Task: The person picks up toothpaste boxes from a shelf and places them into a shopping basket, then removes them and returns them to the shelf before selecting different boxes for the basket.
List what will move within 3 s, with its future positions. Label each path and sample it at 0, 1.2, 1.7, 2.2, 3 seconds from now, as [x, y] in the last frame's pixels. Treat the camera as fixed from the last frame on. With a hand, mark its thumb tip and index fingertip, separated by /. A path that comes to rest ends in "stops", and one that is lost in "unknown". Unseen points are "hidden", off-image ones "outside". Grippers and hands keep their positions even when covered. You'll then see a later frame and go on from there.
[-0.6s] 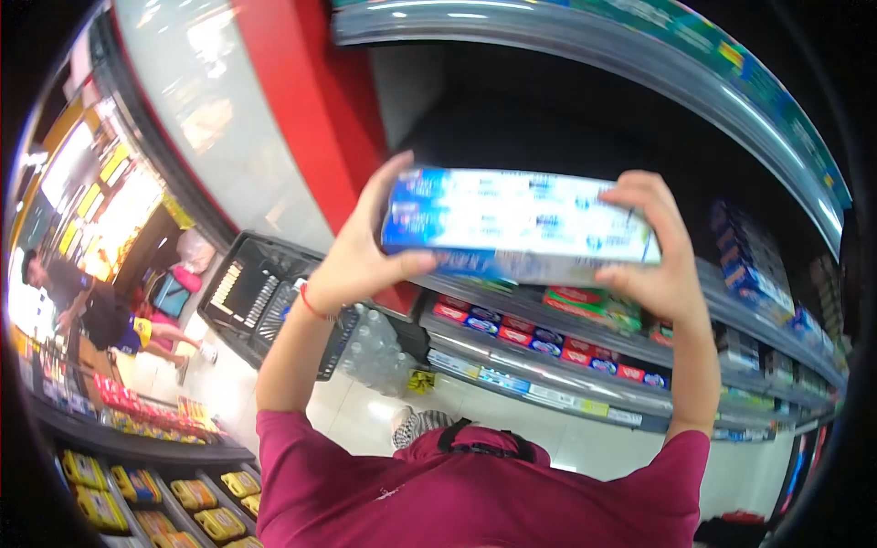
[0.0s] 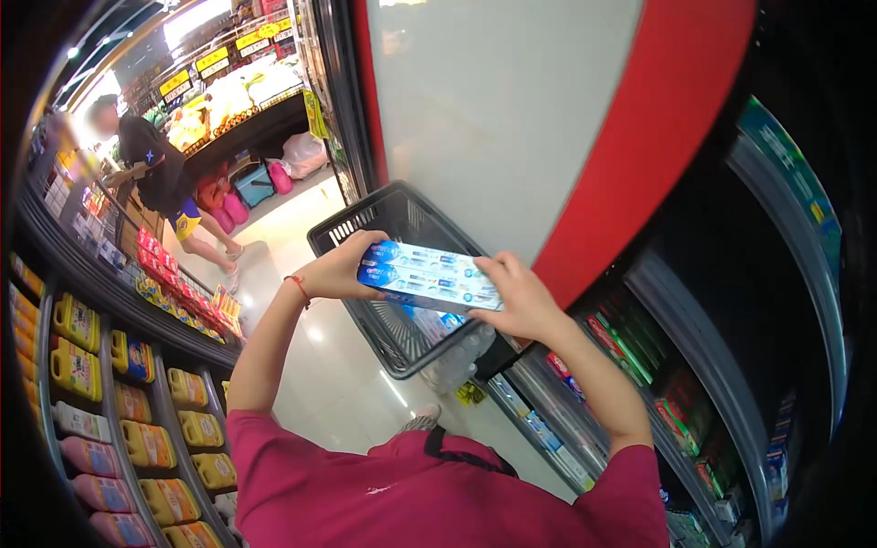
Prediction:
bundle of blue and white Crest toothpaste boxes: [430, 278] [412, 329] [414, 324] [413, 319] hidden
left hand: [380, 299]/[389, 241] [388, 313]/[386, 314] [392, 315]/[386, 308] [424, 290]/[430, 271] [676, 469]/[693, 458]
right hand: [478, 316]/[483, 261] [415, 354]/[421, 357] [397, 332]/[395, 319] [495, 407]/[501, 396] [699, 497]/[708, 488]

